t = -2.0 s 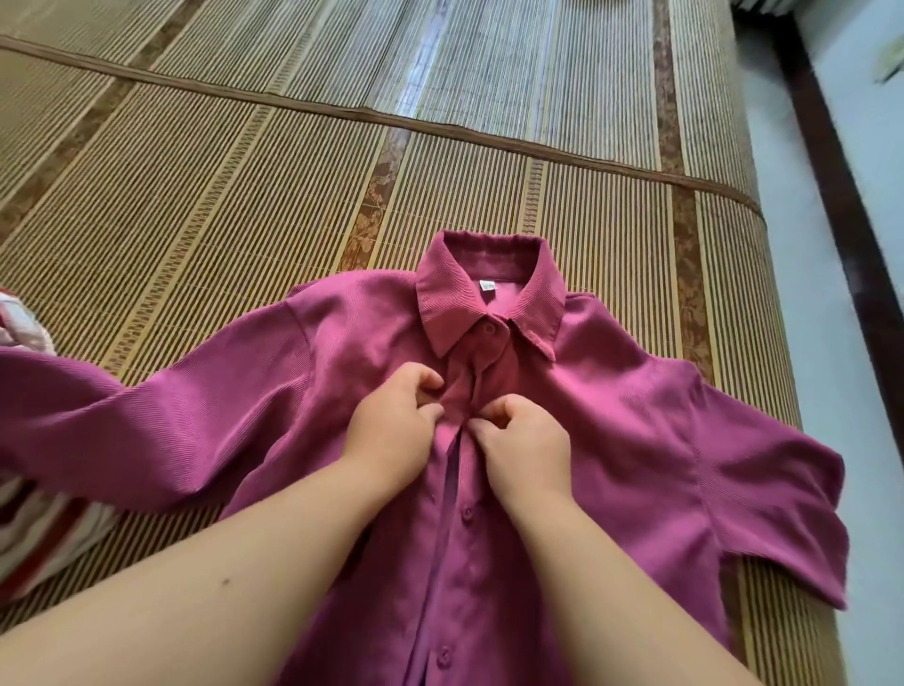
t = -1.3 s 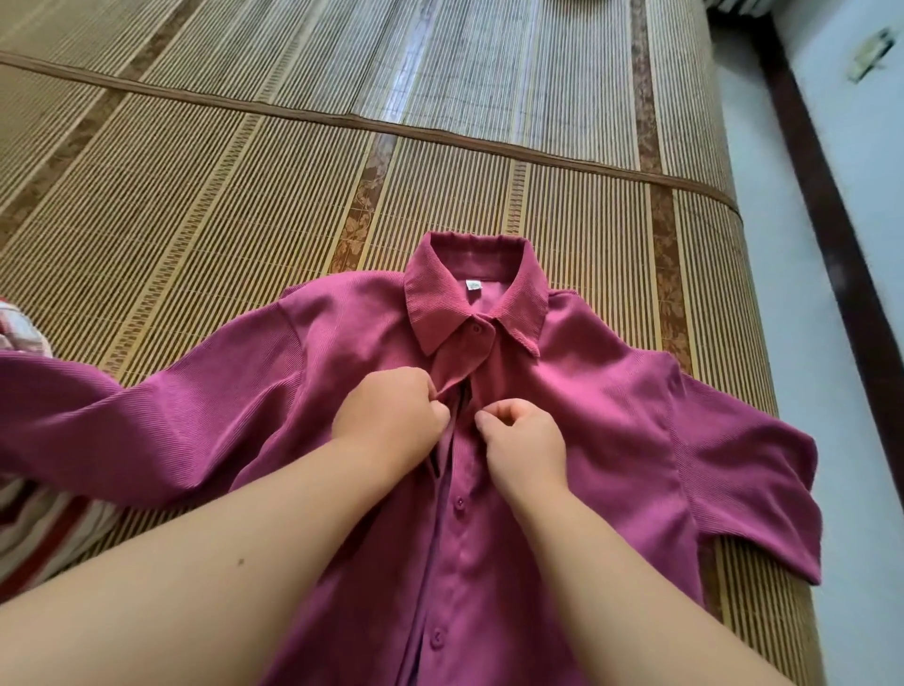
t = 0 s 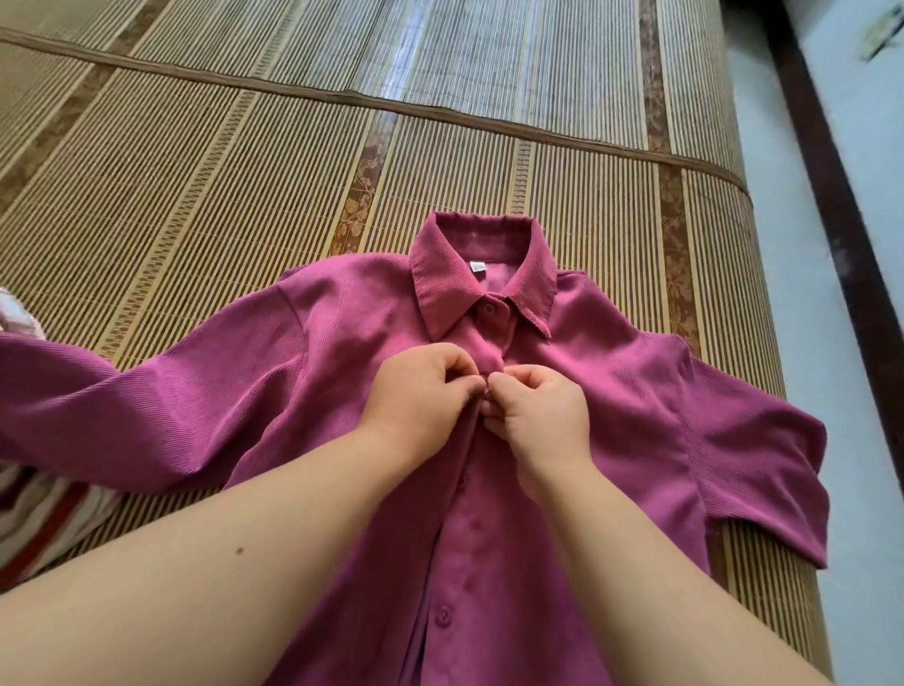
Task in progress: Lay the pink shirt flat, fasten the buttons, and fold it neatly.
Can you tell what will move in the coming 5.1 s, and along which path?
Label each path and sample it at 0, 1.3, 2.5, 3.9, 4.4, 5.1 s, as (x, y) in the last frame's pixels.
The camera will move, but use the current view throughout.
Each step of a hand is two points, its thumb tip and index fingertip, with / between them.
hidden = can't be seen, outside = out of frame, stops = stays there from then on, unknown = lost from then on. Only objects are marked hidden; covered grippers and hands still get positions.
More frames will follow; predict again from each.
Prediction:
pink button-up shirt: (466, 502) (443, 542) (449, 535) (441, 552) (440, 557) (445, 567)
left hand: (477, 379)/(476, 389) (426, 497)/(431, 479) (448, 481)/(449, 491) (406, 622)/(415, 627) (412, 629)/(424, 623) (421, 627)/(432, 624)
right hand: (487, 385)/(487, 387) (454, 493)/(444, 493) (452, 485)/(439, 493) (437, 632)/(435, 633) (443, 628)/(433, 622) (431, 633)/(417, 637)

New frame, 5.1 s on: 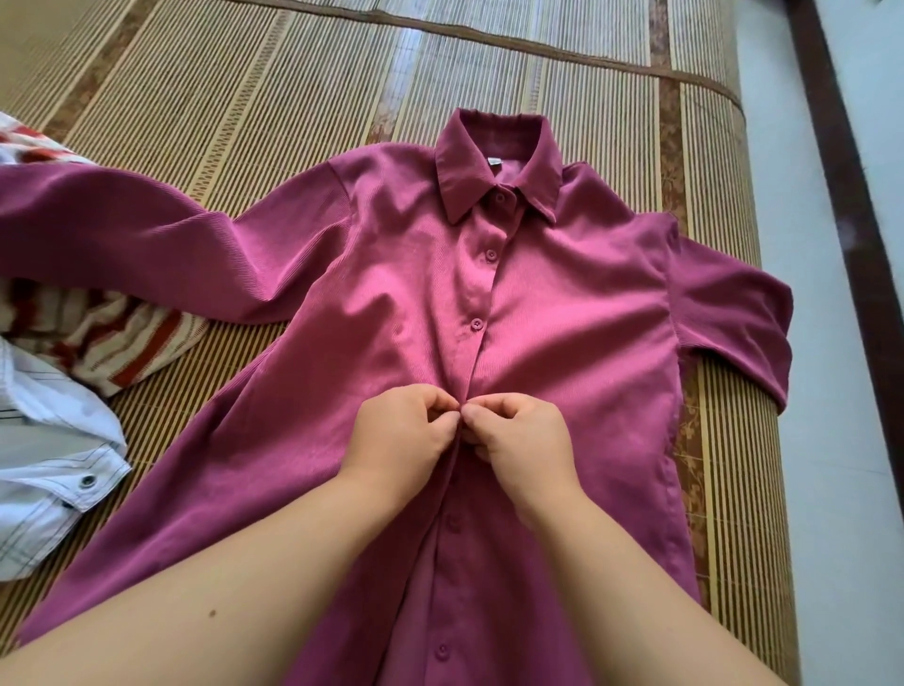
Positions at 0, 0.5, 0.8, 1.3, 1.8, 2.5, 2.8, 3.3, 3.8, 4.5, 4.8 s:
pink button-up shirt: (470, 365) (482, 369) (474, 374) (473, 379) (471, 379) (473, 384) (480, 384) (473, 388) (468, 398) (466, 407) (468, 409)
left hand: (452, 411)/(460, 411) (462, 412)/(465, 425) (463, 430)/(446, 436) (433, 501)/(431, 495) (417, 508)/(430, 500) (442, 516)/(443, 528) (446, 521)/(446, 543) (432, 660)/(402, 618) (398, 652)/(401, 646) (387, 659)/(413, 670) (406, 654)/(412, 670)
right hand: (460, 412)/(450, 408) (475, 424)/(475, 413) (479, 443)/(469, 427) (450, 519)/(447, 518) (445, 527)/(437, 524) (440, 520)/(433, 519) (458, 542)/(451, 541) (440, 634)/(429, 618) (423, 653)/(424, 647) (415, 664)/(402, 655) (415, 665)/(404, 662)

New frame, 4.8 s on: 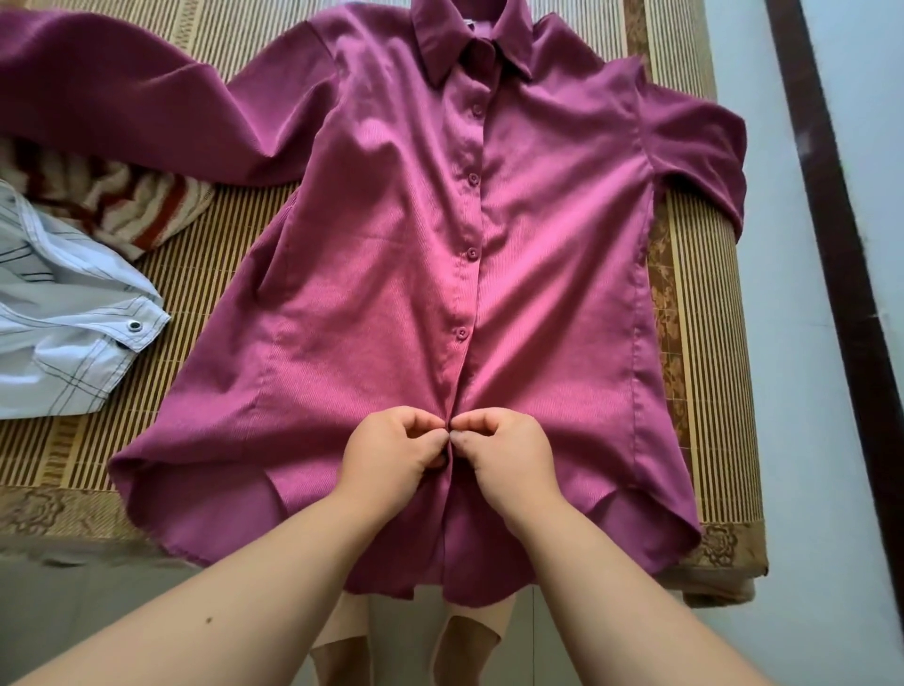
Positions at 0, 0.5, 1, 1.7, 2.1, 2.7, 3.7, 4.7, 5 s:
pink button-up shirt: (473, 222) (472, 222) (472, 221) (473, 221) (472, 220) (472, 221) (471, 214) (469, 138) (470, 103)
left hand: (443, 432)/(450, 436) (457, 430)/(452, 436) (439, 416)/(445, 417) (445, 412)/(452, 422) (451, 431)/(448, 433) (450, 439)/(450, 435) (415, 229)/(400, 169) (463, 75)/(440, 11) (463, 49)/outside
right hand: (452, 437)/(443, 430) (455, 439)/(449, 427) (451, 431)/(447, 430) (452, 430)/(444, 429) (458, 439)/(448, 434) (457, 439)/(455, 432) (461, 252)/(498, 184) (453, 65)/(485, 14) (454, 36)/outside

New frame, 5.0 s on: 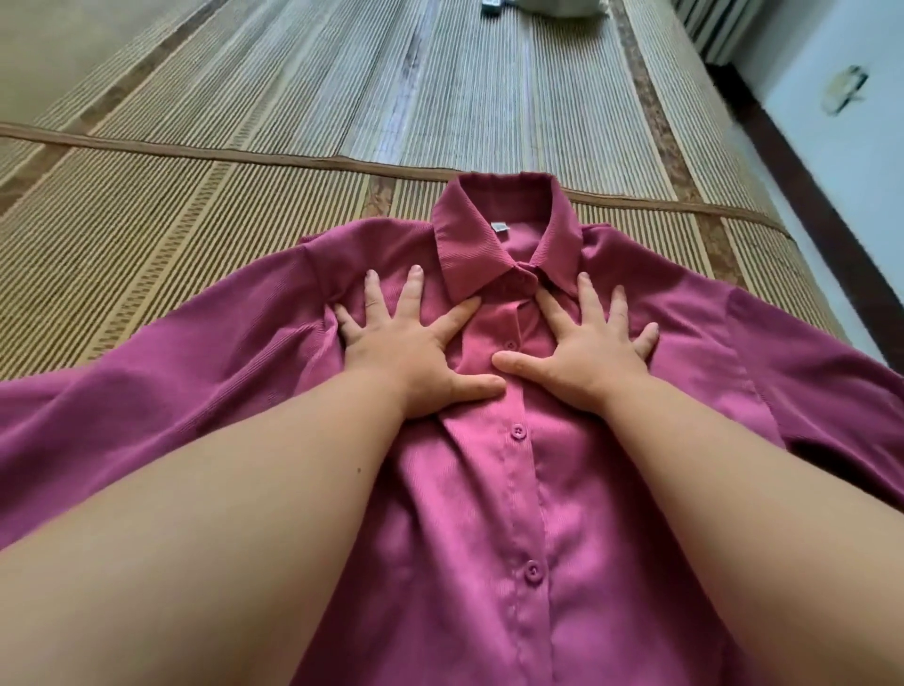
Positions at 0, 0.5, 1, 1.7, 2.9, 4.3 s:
pink button-up shirt: (523, 481) (473, 517) (473, 517) (224, 586) (485, 658) outside
left hand: (508, 383)/(476, 288) (388, 475)/(393, 370) outside outside unknown
right hand: (493, 361)/(538, 279) (421, 405)/(482, 332) (14, 600)/(131, 454) outside unknown

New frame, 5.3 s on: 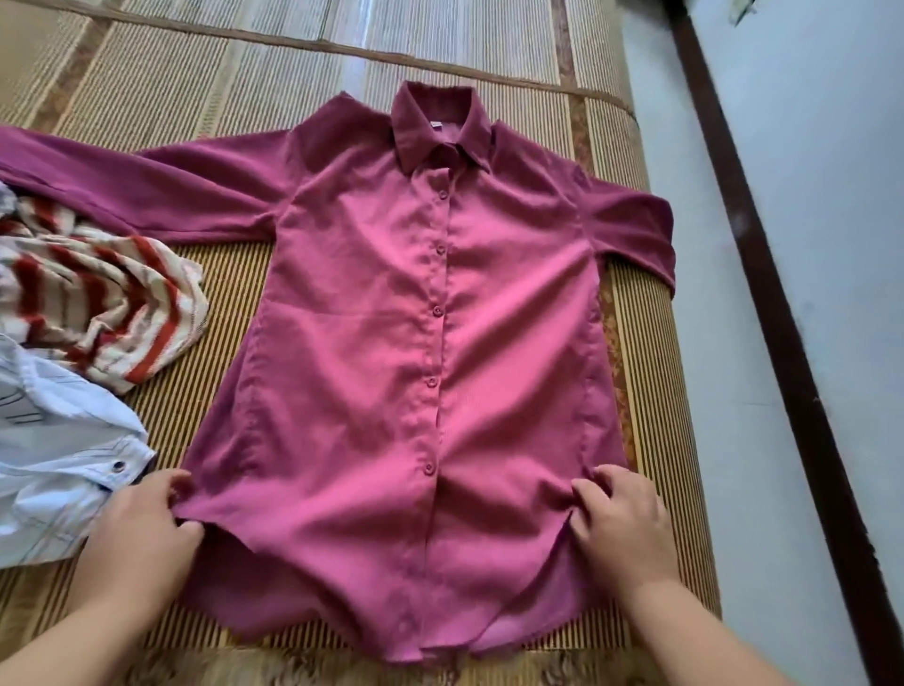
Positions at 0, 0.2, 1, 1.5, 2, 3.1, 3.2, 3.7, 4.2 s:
pink button-up shirt: (436, 300) (439, 304) (439, 311) (437, 316) (438, 323) stops
left hand: (183, 538)/(189, 489) (154, 544)/(175, 504) (351, 641)/(371, 597) (337, 653)/(358, 624) (129, 580)/(134, 567) (389, 671)/(399, 653) outside/(396, 678) outside/(418, 676) outside/(413, 681)
right hand: (575, 532)/(580, 503) (632, 498)/(632, 498) (484, 636)/(496, 579) (491, 605)/(486, 559) (666, 570)/(670, 547) (485, 594)/(478, 578) (494, 603)/(487, 594) (486, 610)/(471, 594) (486, 620)/(470, 609)

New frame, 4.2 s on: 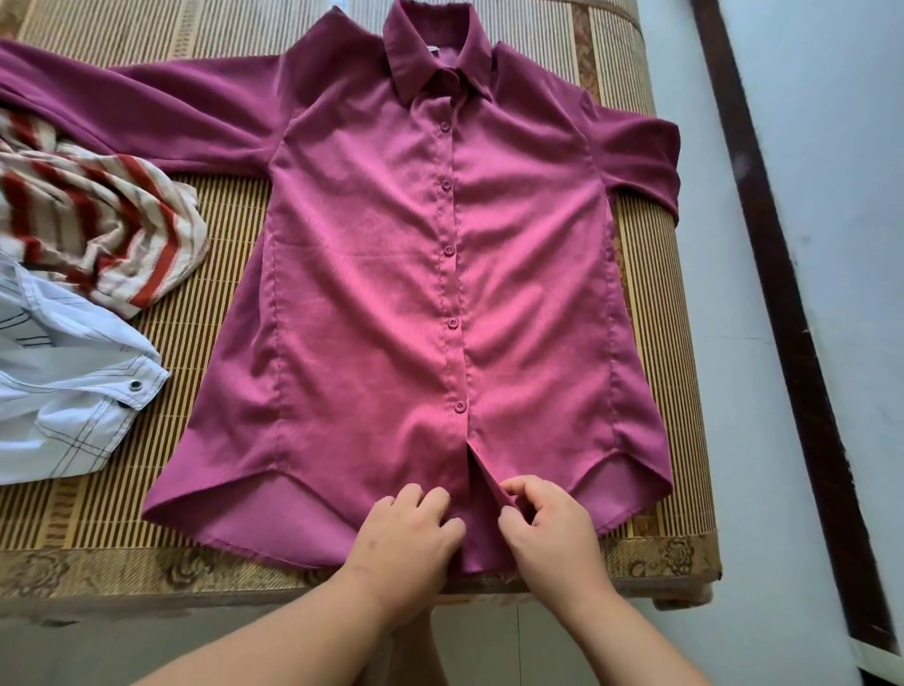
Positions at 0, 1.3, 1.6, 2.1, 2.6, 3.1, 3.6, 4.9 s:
pink button-up shirt: (449, 243) (445, 242) (445, 242) (445, 242) (445, 242) (445, 242) (445, 242) (378, 121)
left hand: (424, 601)/(436, 568) (452, 549)/(467, 489) (462, 302)/(441, 240) (447, 168)/(412, 123) (426, 189)/(404, 158) (428, 193)/(410, 164) (246, 129)/(242, 98) outside
right hand: (502, 513)/(488, 503) (496, 433)/(546, 380) (479, 303)/(498, 249) (462, 219)/(472, 167) (450, 114)/(479, 72) (470, 100)/(502, 71) (278, 111)/(309, 74) outside

